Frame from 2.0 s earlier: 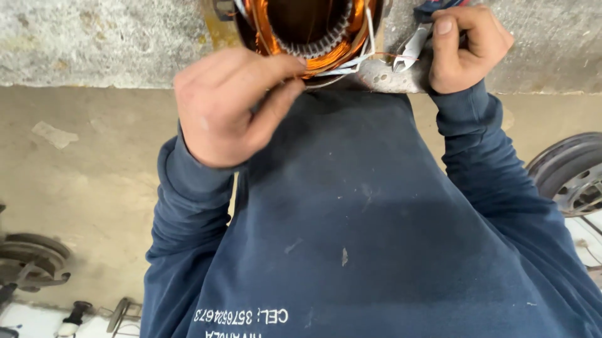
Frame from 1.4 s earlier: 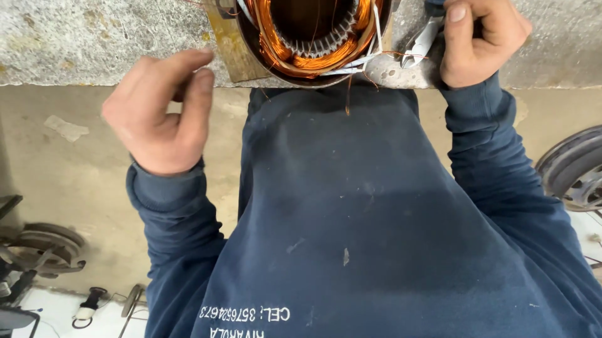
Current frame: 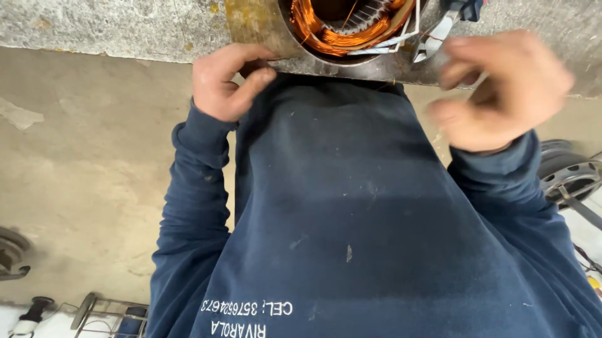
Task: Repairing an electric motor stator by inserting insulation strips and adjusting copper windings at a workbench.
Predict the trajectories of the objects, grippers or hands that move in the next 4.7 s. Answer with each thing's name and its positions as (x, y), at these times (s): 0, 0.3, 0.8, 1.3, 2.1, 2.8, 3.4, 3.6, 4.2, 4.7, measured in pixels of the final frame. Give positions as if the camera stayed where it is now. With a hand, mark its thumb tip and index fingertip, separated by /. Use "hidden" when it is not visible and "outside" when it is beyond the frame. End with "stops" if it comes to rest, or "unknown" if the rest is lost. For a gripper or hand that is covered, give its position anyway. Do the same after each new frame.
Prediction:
left hand: (272, 73)/(271, 53) (272, 68)/(271, 58) (268, 65)/(271, 58) (265, 60)/(268, 53) (264, 59)/(267, 52) (264, 61)/(267, 54) (285, 80)/(286, 73) (284, 80)/(285, 68) outside outside
right hand: (449, 80)/(464, 43) (412, 65)/(419, 43) (405, 83)/(406, 56) (381, 114)/(387, 79) (372, 117)/(378, 95) (362, 102)/(364, 91) (355, 107)/(356, 90) (350, 103)/(354, 88) (424, 67)/(425, 63) (436, 60)/(435, 52)

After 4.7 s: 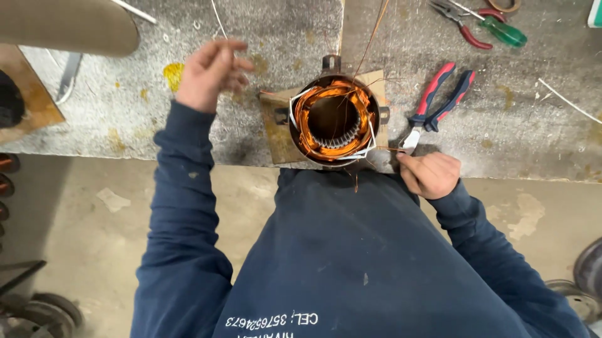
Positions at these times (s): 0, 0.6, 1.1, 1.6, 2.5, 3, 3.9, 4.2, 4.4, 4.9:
motor stator with copper windings: (333, 121) (333, 121) (333, 121) (333, 121) (342, 105) (332, 97) (324, 108) stops
left hand: (235, 54)/(247, 49) (323, 47)/(329, 45) (291, 17)/(303, 14) (261, 102)/(277, 99) (280, 97)/(289, 91) (275, 105)/(283, 102) (292, 105)/(291, 97) (289, 106)/(287, 100) (284, 99)/(280, 95) (291, 86)/(289, 63)
right hand: (406, 160)/(402, 155) (412, 160)/(408, 152) (411, 156)/(407, 149) (411, 152)/(406, 146) (389, 115)/(393, 91) (401, 97)/(411, 77) (442, 103)/(445, 101) stops

